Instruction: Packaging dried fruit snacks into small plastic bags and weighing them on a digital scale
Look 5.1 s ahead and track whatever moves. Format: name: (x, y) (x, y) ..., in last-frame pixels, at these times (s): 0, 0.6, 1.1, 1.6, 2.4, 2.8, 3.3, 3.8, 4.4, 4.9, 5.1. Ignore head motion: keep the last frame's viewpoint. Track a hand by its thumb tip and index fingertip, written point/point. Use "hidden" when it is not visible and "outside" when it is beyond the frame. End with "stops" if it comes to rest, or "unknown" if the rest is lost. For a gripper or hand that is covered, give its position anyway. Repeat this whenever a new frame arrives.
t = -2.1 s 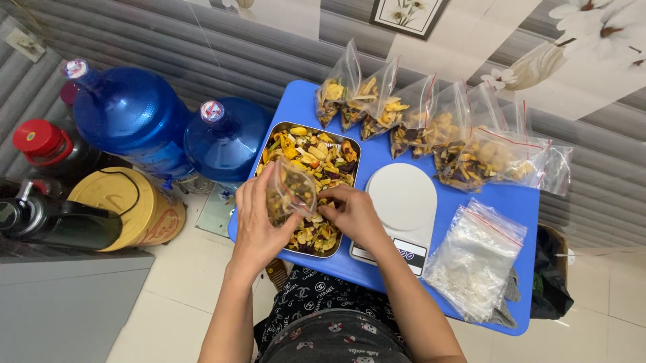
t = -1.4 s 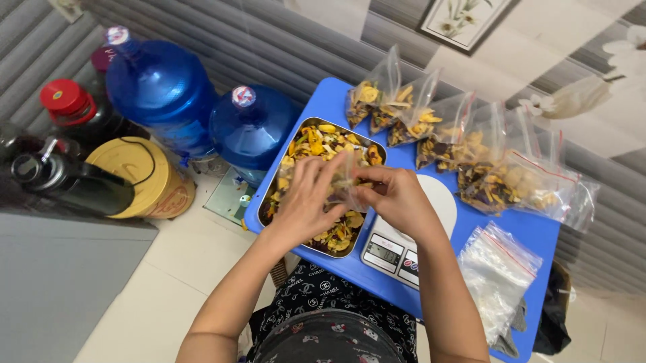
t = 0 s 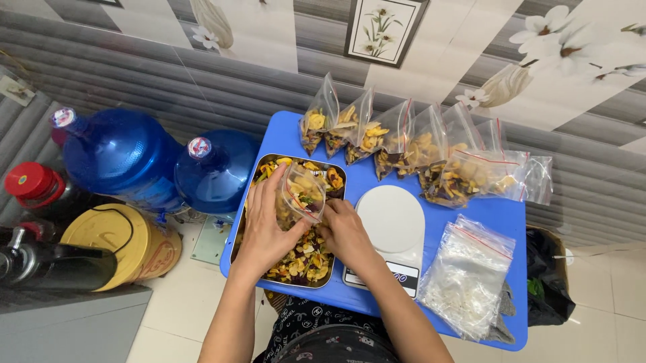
clear zip bag of dried fruit: (301, 196) (301, 197) (302, 198) (315, 208) (301, 206) (296, 205) (311, 210) (366, 211) (401, 209) stops
left hand: (309, 218)/(286, 162) (312, 218)/(286, 163) (311, 220)/(288, 165) (322, 234)/(305, 173) (313, 230)/(280, 169) (316, 229)/(260, 173) (317, 241)/(281, 180) (326, 226)/(333, 202) (353, 212)/(348, 186) (389, 234)/(396, 196) (384, 230)/(394, 197)
right hand: (324, 232)/(317, 207) (323, 228)/(322, 219) (338, 207)/(344, 198) (322, 212)/(323, 200) (335, 204)/(329, 193) (298, 239)/(294, 201) (329, 212)/(324, 213) (409, 206)/(404, 205) (454, 214)/(453, 208) (437, 223)/(434, 223) (431, 228)/(435, 221)

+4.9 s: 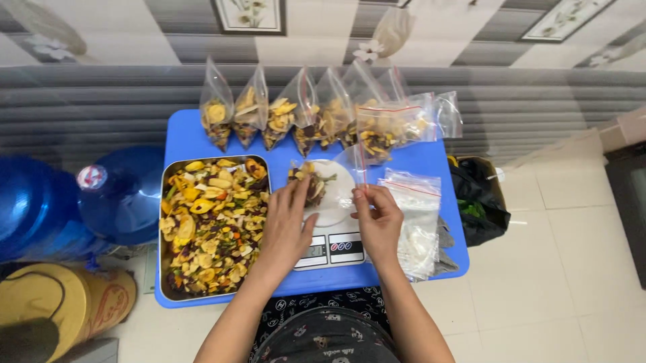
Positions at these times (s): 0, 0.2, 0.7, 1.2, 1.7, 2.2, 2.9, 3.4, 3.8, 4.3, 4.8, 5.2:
yellow dried fruit pieces: hidden hidden hidden hidden hidden (216, 206) (356, 182) (381, 177) (352, 181) (341, 194) stops
left hand: (315, 215)/(310, 176) (310, 212)/(308, 177) (292, 222)/(287, 188) (208, 236)/(217, 220) (185, 249)/(186, 235) (191, 245)/(191, 232) (339, 216)/(357, 203) (340, 195)/(353, 192) (324, 196)/(338, 193) (321, 192)/(334, 194) (315, 198)/(336, 190) (270, 233)/(279, 219)
right hand: (356, 190)/(354, 190) (353, 195)/(356, 187) (375, 192)/(384, 174) (269, 219)/(260, 210) (205, 211)/(205, 186) (220, 211)/(213, 200) (364, 186)/(366, 166) (385, 179)/(390, 163) (348, 192)/(347, 172) (354, 183)/(354, 173) (369, 209)/(370, 206) (379, 206)/(382, 197)

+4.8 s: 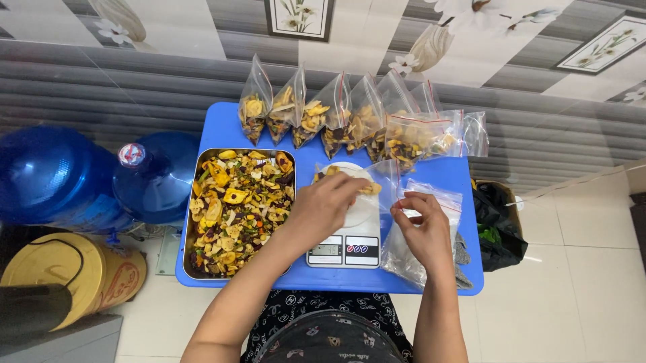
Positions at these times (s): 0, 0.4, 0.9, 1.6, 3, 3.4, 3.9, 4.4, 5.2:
clear zip bag of dried fruit: (355, 183) (355, 188) (355, 188) (355, 188) (345, 187) (296, 131) (211, 98) (229, 99) (236, 104)
left hand: (344, 191)/(366, 185) (297, 217)/(307, 206) (256, 215)/(260, 218) (270, 216)/(273, 217) (292, 232)/(294, 215) (271, 213)/(271, 198) (210, 132)/(189, 101) (225, 123)/(210, 73) (287, 168)/(285, 124)
right hand: (393, 210)/(393, 207) (403, 208)/(407, 201) (306, 241)/(292, 232) (341, 216)/(327, 197) (375, 184)/(375, 181) (312, 118)/(311, 117) (212, 81)/(209, 76) (252, 91)/(247, 76) (457, 224)/(456, 214)

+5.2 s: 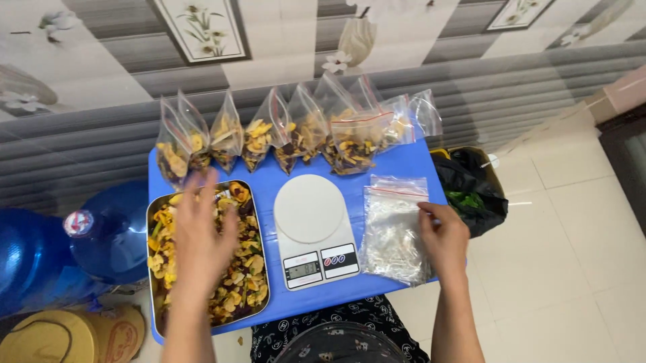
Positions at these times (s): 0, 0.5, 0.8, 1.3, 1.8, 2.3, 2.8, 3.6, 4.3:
clear zip bag with red seal: hidden (389, 230) (392, 227) (450, 207) (332, 215) (325, 241) (315, 240) (258, 232) (265, 232)
left hand: (232, 213)/(215, 171) (312, 271)/(312, 241) (314, 270)/(315, 242) (316, 272)/(318, 247) (331, 272)/(319, 236) (317, 272)/(315, 247) (311, 284)/(307, 251) (259, 260)/(248, 241) (297, 292)/(291, 274)
right hand: (422, 214)/(418, 205) (397, 211)/(393, 188) (395, 210)/(393, 203) (452, 210)/(456, 202) (324, 258)/(314, 240) (321, 263)/(312, 252) (314, 268)/(302, 256) (300, 285)/(293, 261) (290, 259)/(285, 208)

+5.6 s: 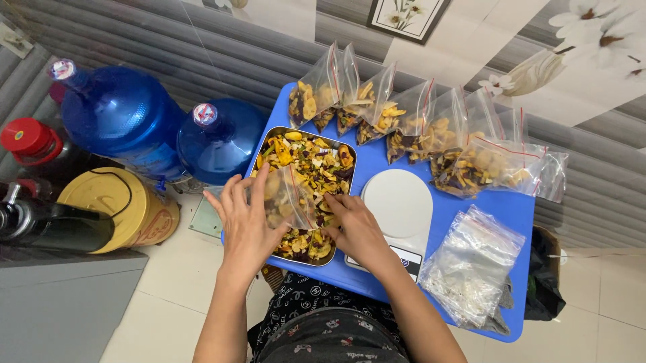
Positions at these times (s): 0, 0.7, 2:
left hand: (288, 222)/(267, 166) (289, 222)/(272, 169) (309, 225)/(269, 165)
right hand: (326, 232)/(326, 197) (329, 203)/(330, 194) (341, 193)/(336, 172)

